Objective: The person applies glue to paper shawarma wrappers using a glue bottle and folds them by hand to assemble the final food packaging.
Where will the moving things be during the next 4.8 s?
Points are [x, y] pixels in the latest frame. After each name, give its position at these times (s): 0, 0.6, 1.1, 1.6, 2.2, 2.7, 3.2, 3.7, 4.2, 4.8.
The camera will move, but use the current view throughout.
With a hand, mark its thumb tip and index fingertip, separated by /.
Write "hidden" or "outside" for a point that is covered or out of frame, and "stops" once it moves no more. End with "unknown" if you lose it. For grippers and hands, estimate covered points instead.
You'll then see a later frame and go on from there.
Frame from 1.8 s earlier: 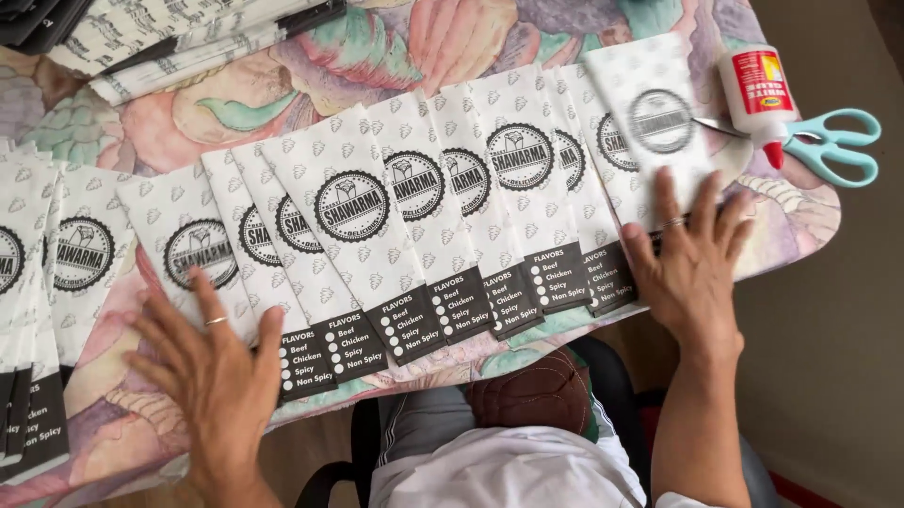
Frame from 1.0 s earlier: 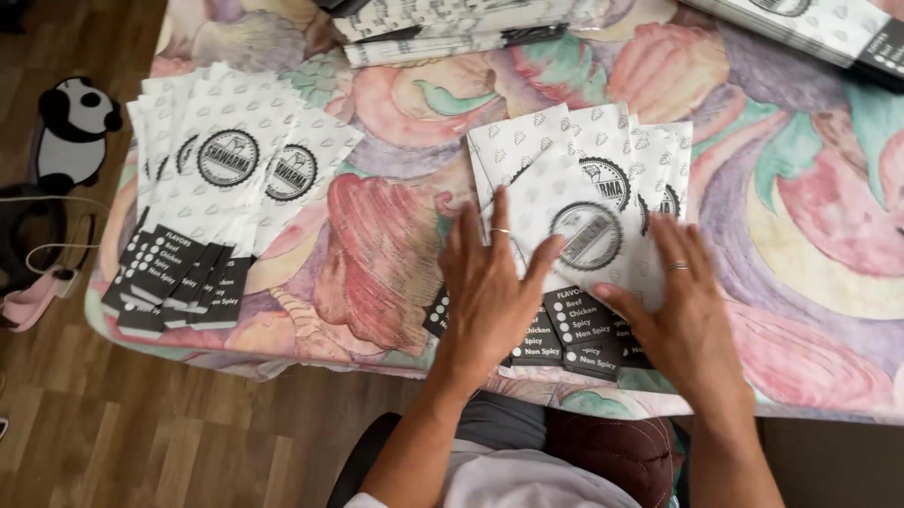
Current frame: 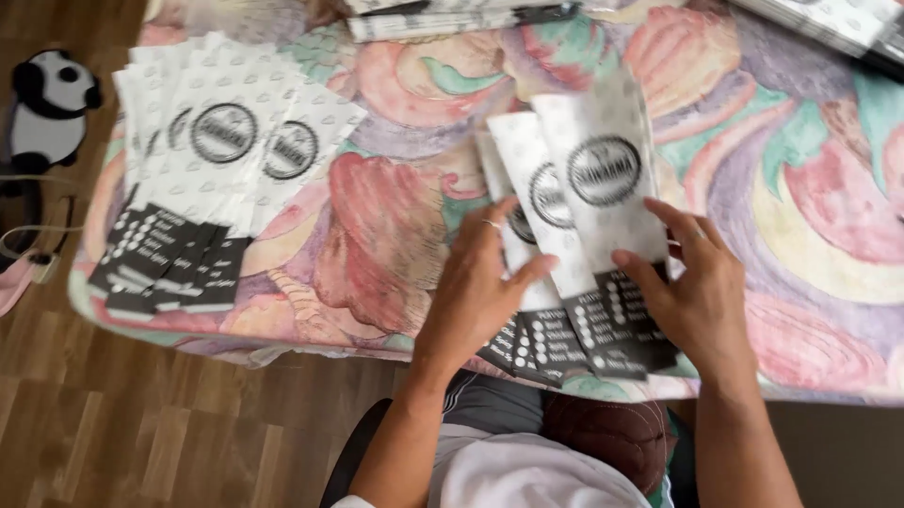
stack of printed shawarma wrappers: [579, 226] [578, 230] [578, 230] [578, 230] [578, 230] [578, 230] [557, 226] [559, 228] [551, 224] [560, 244]
left hand: [553, 261]/[514, 201] [625, 462]/[644, 422] [586, 409]/[612, 420] [553, 409]/[598, 408] [582, 420]/[600, 404] [561, 443]/[596, 443] [564, 269]/[515, 209] [580, 269]/[519, 208] [583, 275]/[523, 221] [566, 289]/[522, 235]
right hand: [617, 257]/[648, 202] [649, 452]/[650, 421] [651, 455]/[661, 431] [633, 465]/[651, 424] [639, 466]/[656, 437] [722, 492]/[698, 457] [591, 258]/[650, 191] [583, 248]/[639, 192] [566, 233]/[614, 194] [589, 283]/[626, 247]

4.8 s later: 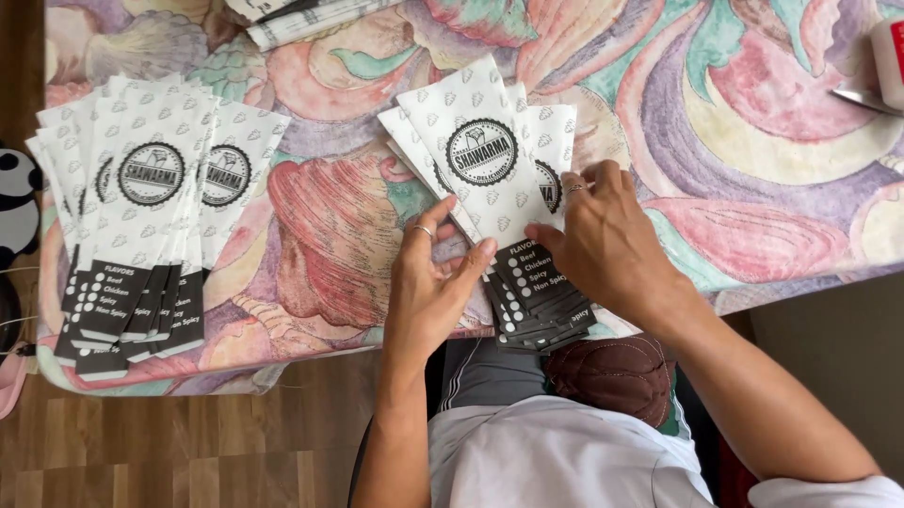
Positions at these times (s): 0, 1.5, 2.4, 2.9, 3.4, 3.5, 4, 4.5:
stack of printed shawarma wrappers: [501, 200] [462, 184] [459, 217] [547, 197] [558, 197] [548, 214] [539, 212] [534, 211]
left hand: [499, 239]/[454, 199] [399, 212]/[316, 171] [421, 212]/[345, 159] [488, 211]/[450, 147] [488, 212]/[452, 151] [490, 215]/[451, 144] [494, 214]/[448, 132] [494, 213]/[454, 135]
right hand: [532, 230]/[561, 187] [566, 217]/[575, 159] [600, 190]/[561, 177] [662, 222]/[734, 111] [776, 169]/[778, 171] [770, 198]/[769, 197] [722, 196]/[745, 173] [719, 177]/[720, 174]

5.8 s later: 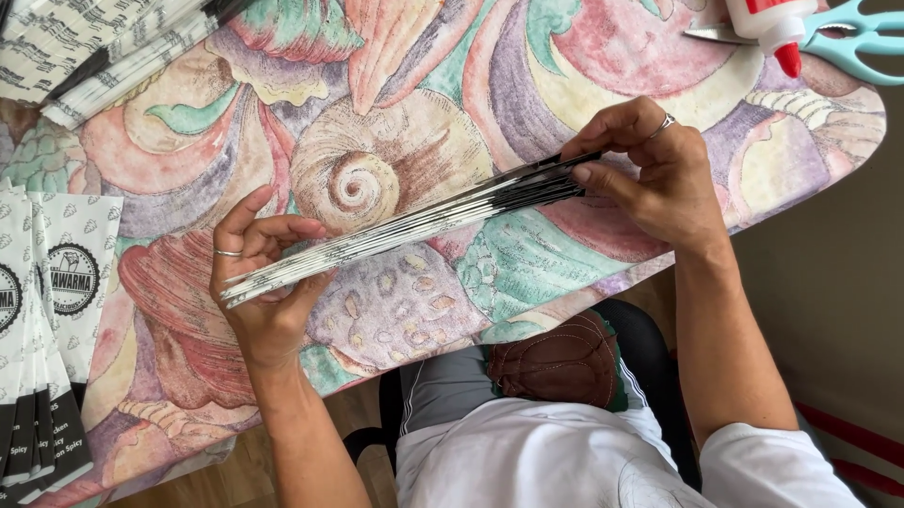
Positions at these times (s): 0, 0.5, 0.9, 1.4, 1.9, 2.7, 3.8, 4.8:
right hand: [574, 167]/[585, 143] [570, 197]/[575, 140] [574, 149]/[576, 147] [588, 191]/[593, 183] [602, 118]/[613, 141] [583, 158]/[587, 146] [585, 169]/[590, 155] [582, 183]/[588, 176]

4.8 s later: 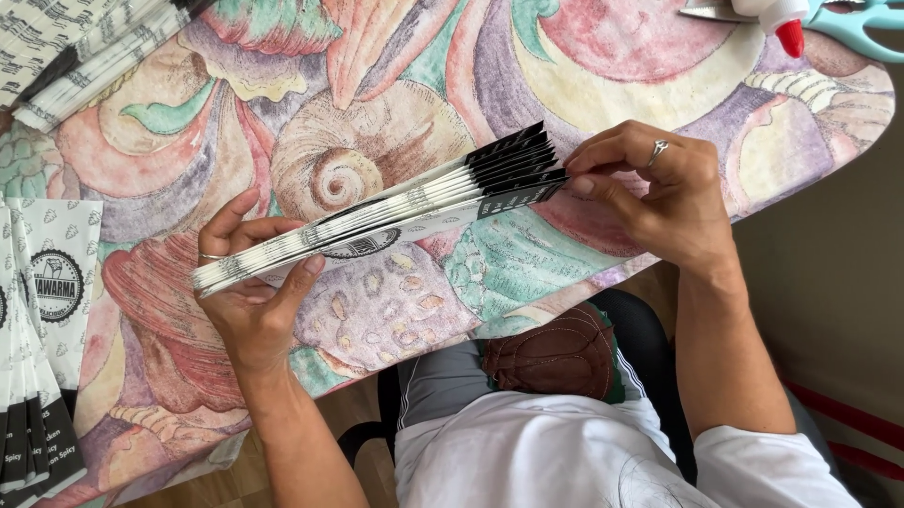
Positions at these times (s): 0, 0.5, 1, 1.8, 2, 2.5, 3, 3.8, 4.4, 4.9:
stack of printed shawarma wrappers: [381, 216] [381, 214] [381, 206] [382, 206] [382, 206] [381, 208] [379, 221] [388, 261] [386, 265] [394, 254]
left hand: [318, 254]/[252, 197] [321, 258]/[254, 200] [314, 245]/[253, 203] [320, 255]/[258, 207] [319, 251]/[261, 209] [318, 256]/[256, 211] [317, 254]/[261, 214] [294, 281]/[208, 241] [294, 279]/[217, 248] [304, 275]/[258, 246]
right hand: [569, 178]/[575, 170] [555, 183]/[562, 167] [574, 168]/[580, 160] [566, 159]/[575, 149] [560, 164]/[568, 140] [535, 207]/[567, 85] [542, 188]/[549, 148] [626, 223]/[615, 196] [587, 199]/[580, 192] [584, 186]/[588, 164]

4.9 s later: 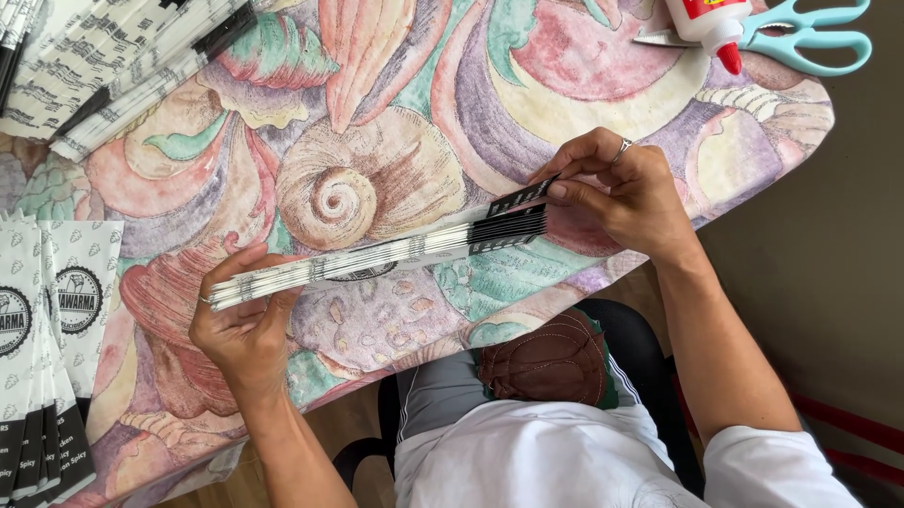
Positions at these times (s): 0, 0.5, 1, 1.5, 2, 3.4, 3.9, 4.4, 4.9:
stack of printed shawarma wrappers: [381, 254] [379, 250] [378, 253] [381, 253] [413, 325] [458, 401] [452, 373] [456, 382] [445, 362]
left hand: [301, 277]/[260, 251] [305, 271]/[261, 247] [316, 272]/[252, 235] [310, 274]/[272, 255] [309, 359]/[199, 276] [369, 391]/[356, 352] [465, 363]/[451, 356] [475, 366]/[459, 358] [486, 386]/[404, 280]
right hand: [549, 189]/[551, 169] [548, 225]/[531, 201] [518, 239]/[523, 204] [527, 241]/[531, 201] [594, 299]/[627, 232] [524, 372]/[527, 351] [493, 374]/[466, 324] [491, 369]/[500, 360] [501, 310]/[466, 275]

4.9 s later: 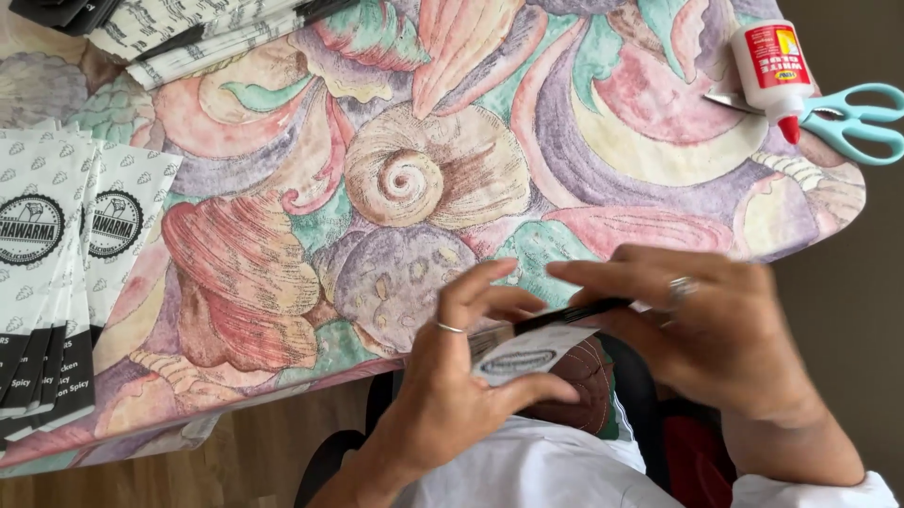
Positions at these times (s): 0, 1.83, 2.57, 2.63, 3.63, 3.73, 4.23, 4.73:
stack of printed shawarma wrappers: [537, 341] hidden [554, 16] [554, 16] hidden hidden hidden hidden
fanned pile of shawarma wrappers: [59, 271] [37, 287] [143, 240] [144, 235] [230, 227] stops
single shawarma wrapper: hidden [146, 238] [468, 143] [475, 144] [492, 168] [492, 169] [493, 170] [506, 170]
left hand: [556, 376]/[501, 260] [160, 243]/[91, 224] [363, 225]/[328, 186] [382, 225]/[342, 184] [523, 295]/[521, 293] [523, 290]/[521, 290] [508, 286]/[520, 284] [455, 297]/[488, 271]
right hand: [596, 303]/[575, 264] [577, 67]/[575, 43] [516, 243]/[493, 217] [527, 244]/[508, 220] [548, 295]/[551, 287] [547, 293]/[552, 289] [548, 289]/[545, 279] [546, 289]/[540, 268]

